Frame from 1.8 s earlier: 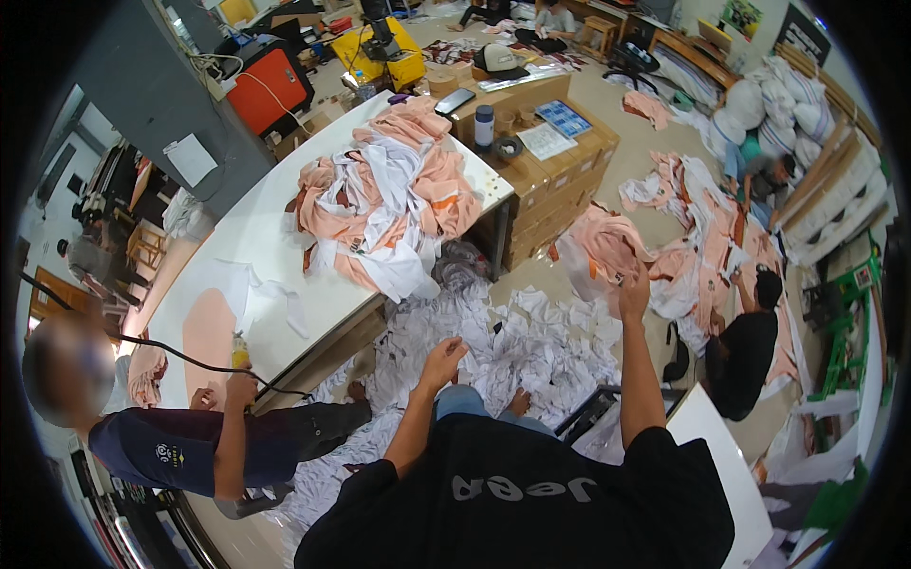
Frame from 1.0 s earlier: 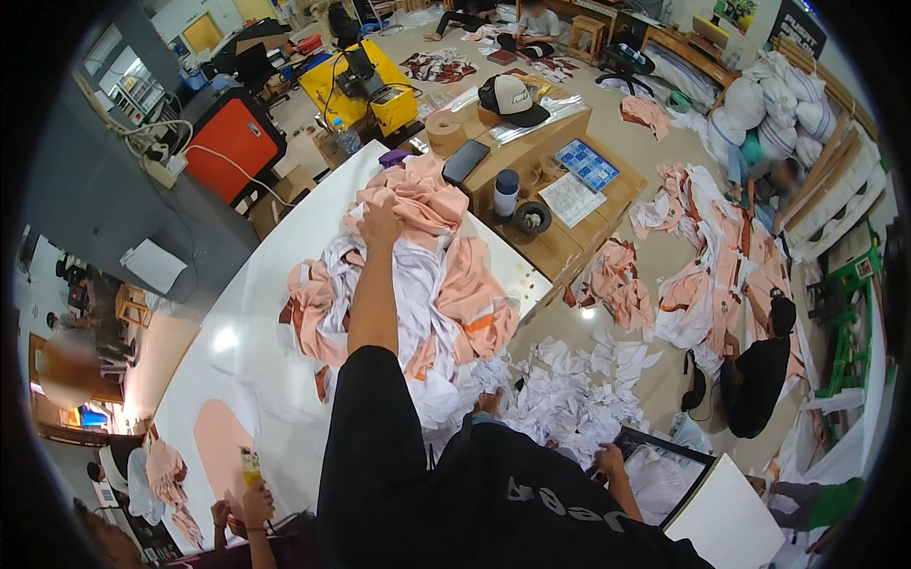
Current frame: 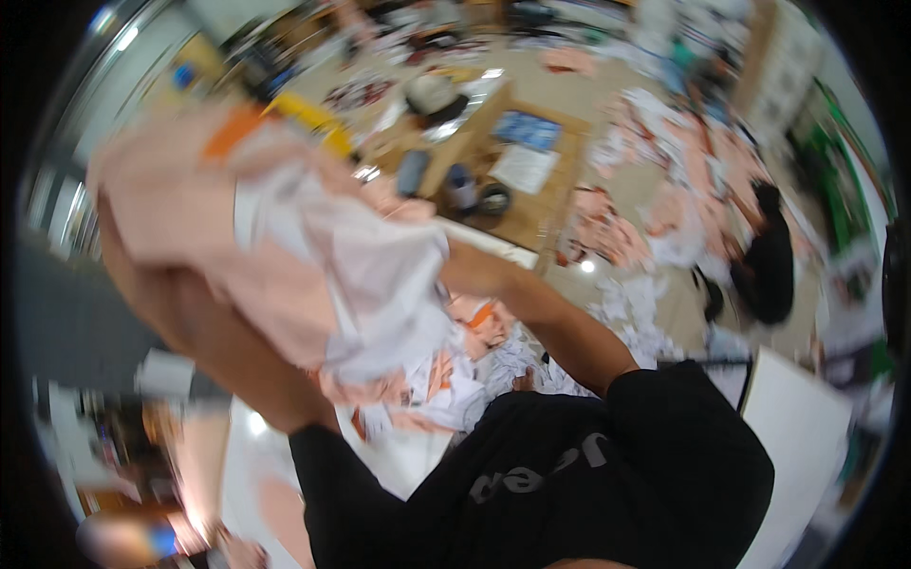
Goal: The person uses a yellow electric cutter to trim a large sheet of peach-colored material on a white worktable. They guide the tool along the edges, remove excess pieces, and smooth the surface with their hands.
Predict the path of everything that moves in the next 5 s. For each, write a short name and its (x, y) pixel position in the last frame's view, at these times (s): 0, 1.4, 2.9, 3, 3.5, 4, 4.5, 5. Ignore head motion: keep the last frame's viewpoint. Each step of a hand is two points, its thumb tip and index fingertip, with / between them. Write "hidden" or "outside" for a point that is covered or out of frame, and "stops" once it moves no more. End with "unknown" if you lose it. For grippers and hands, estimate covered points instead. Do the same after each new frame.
large white fabric sheet with peach printed shirt panels: (278, 235) (709, 546) outside outside outside hidden outside outside
left hand: (110, 201)/(127, 163) (691, 504)/(705, 507) unknown
right hand: (404, 276)/(389, 255) outside outside outside unknown

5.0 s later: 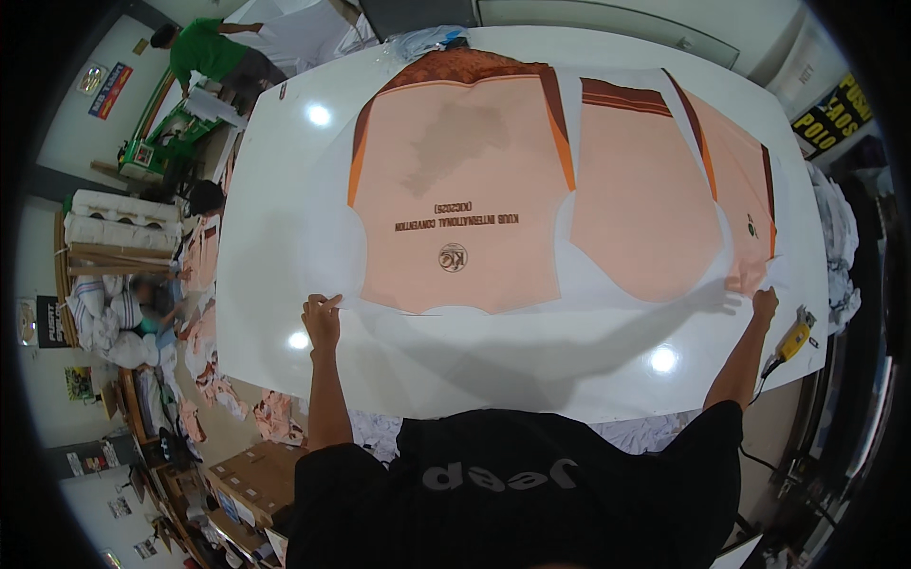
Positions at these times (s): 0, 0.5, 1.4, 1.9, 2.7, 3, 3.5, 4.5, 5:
large white fabric sheet with peach printed shirt panels: (569, 185) (563, 194) (544, 234) (527, 220) (533, 238) (530, 240) (544, 240) (588, 233) (603, 234)
left hand: (333, 310)/(334, 292) (327, 309)/(319, 313) (390, 154)/(383, 153) (391, 126)/(387, 127) (382, 181)/(363, 160) (340, 153)/(327, 140) (312, 227)/(290, 214) (389, 261)/(377, 236) (539, 300)/(527, 267)
right hand: (760, 286)/(768, 281) (672, 292)/(679, 302) (556, 308)/(579, 299) (555, 311)/(577, 302) (450, 326)/(458, 301) (350, 306)/(354, 283) (360, 296)/(364, 271) (473, 347)/(480, 325) (736, 275)/(748, 276)

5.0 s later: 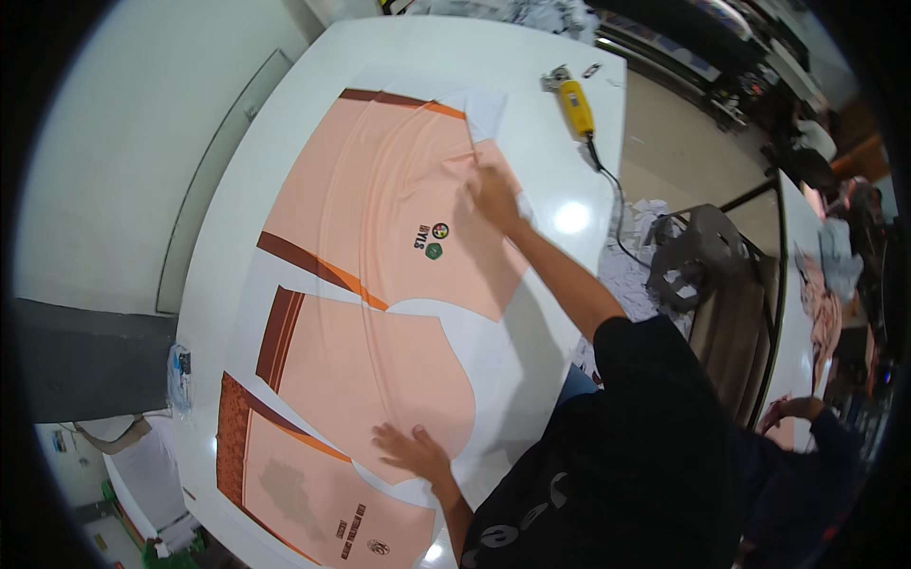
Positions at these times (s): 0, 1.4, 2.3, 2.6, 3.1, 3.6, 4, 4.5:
large white fabric sheet with peach printed shirt panels: (363, 363) (381, 321) (366, 316) (357, 304) (363, 303) (360, 336) (380, 365) (379, 377)
left hand: (415, 430)/(381, 429) (270, 317)/(251, 326) (224, 311)/(218, 316) (280, 305)/(254, 308) (401, 411)/(374, 432) (449, 453)/(423, 464) (463, 472)/(436, 477) (385, 556)/(382, 568)
right hand: (465, 186)/(473, 165) (349, 99)/(348, 86) (340, 74)/(338, 68) (341, 92)/(341, 78) (410, 147)/(408, 125) (514, 179)/(507, 156) (536, 207)/(526, 184) (530, 252)/(518, 219)

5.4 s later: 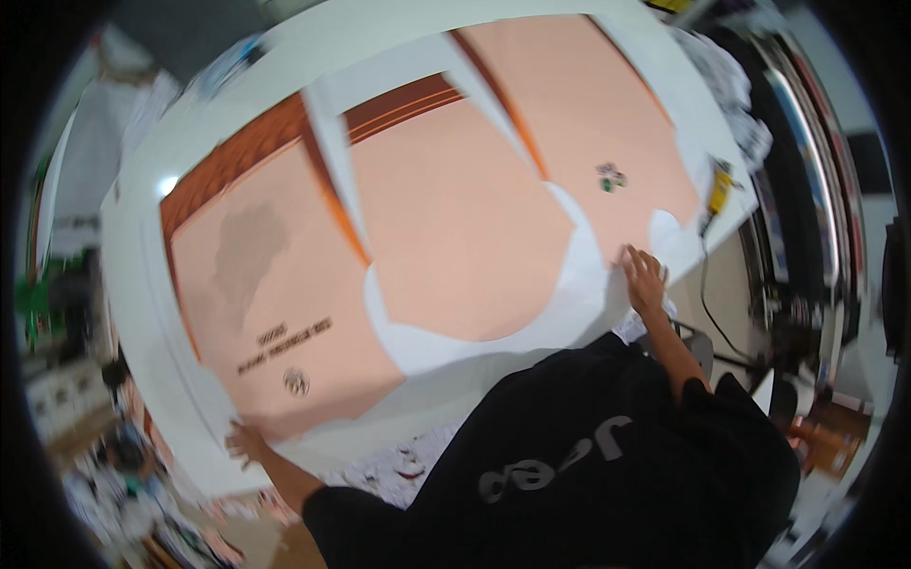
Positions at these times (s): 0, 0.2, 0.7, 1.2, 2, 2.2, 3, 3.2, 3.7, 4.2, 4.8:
large white fabric sheet with peach printed shirt panels: (448, 213) (446, 213) (481, 191) stops
yellow electric rotary cutter: (719, 189) (719, 189) (712, 185) (732, 207) (729, 231) (727, 225) (719, 210) (716, 204) (705, 184) (697, 158) (691, 140)
left hand: (242, 415)/(224, 428) (257, 387)/(237, 408) (481, 313)/(442, 307) (653, 218)/(650, 192) (604, 241)/(593, 219) (572, 260)/(553, 242) (565, 280)/(542, 263) (565, 280)/(543, 263) (566, 282)/(544, 266) (573, 281)/(547, 268) (575, 280)/(553, 266)
right hand: (626, 265)/(633, 246) (648, 237)/(661, 224) (693, 191)/(706, 204) (719, 209)/(713, 207) (719, 265)/(721, 235) (719, 257)/(720, 227) (714, 242)/(711, 211) (711, 236)/(708, 205) (701, 214)/(700, 183) (691, 187)/(693, 157) (680, 165)/(690, 141)

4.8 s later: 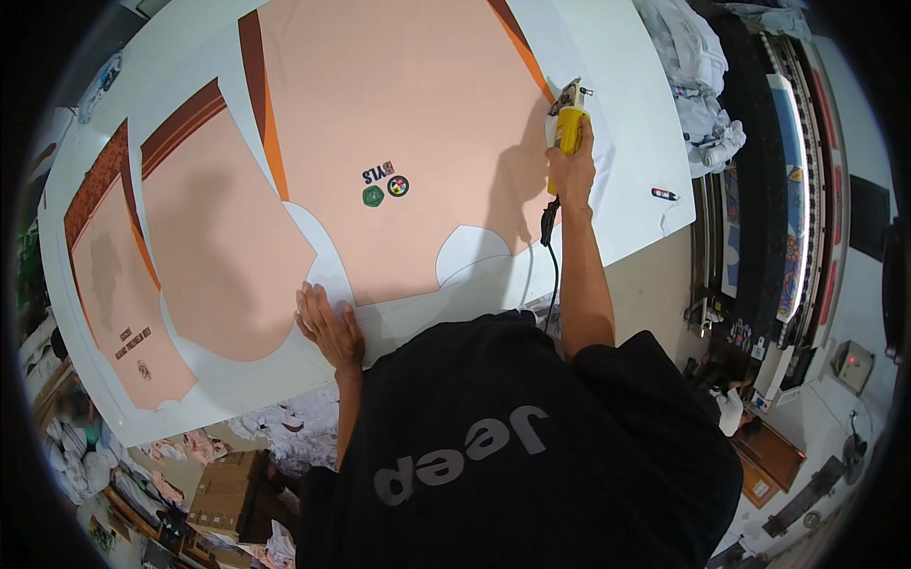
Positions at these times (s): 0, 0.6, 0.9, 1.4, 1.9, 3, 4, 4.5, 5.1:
yellow electric rotary cutter: (569, 124) (577, 133) (570, 112) (548, 57) (526, 11) outside (611, 227) (603, 196) (598, 190)
left hand: (344, 305)/(318, 288) (340, 305)/(321, 285) (340, 307)/(321, 286) (341, 311)/(322, 291) (344, 315)/(324, 296) (350, 315)/(330, 295) (446, 301)/(425, 285) (571, 243)/(561, 223) (574, 240)/(564, 222)
right hand: (552, 156)/(585, 122) (577, 172)/(589, 128) (573, 150)/(583, 106) (551, 83)/(558, 50) (530, 34)/(534, 5) outside (621, 258)/(622, 219) (630, 211)/(607, 193) (628, 198)/(603, 187)

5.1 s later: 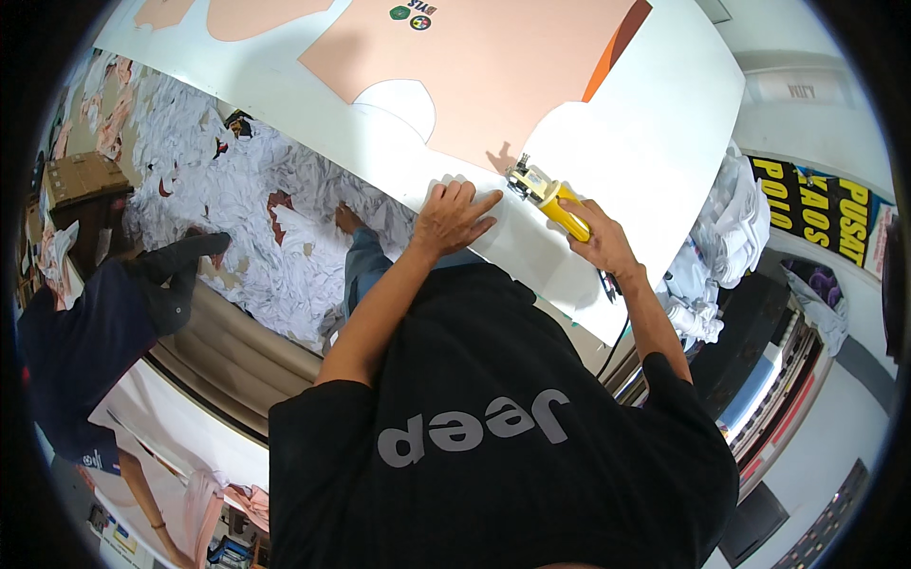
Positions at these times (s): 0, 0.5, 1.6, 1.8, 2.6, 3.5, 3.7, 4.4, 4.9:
yellow electric rotary cutter: (554, 202) (541, 186) (473, 171) (463, 201) (424, 192) (451, 151) (453, 138) (459, 119) (459, 109)
left hand: (491, 219)/(498, 192) (491, 219)/(499, 191) (449, 244)/(450, 230) (355, 193)/(356, 183) (347, 101)/(354, 75) (339, 95)/(341, 72) (338, 94)/(338, 70) stops
right hand: (573, 240)/(561, 202) (564, 226)/(548, 184) (493, 212)/(484, 167) (457, 245)/(475, 198) (394, 223)/(439, 194) (436, 194)/(461, 148) (444, 184)/(462, 135) (465, 162)/(467, 114) (475, 150)/(466, 103)

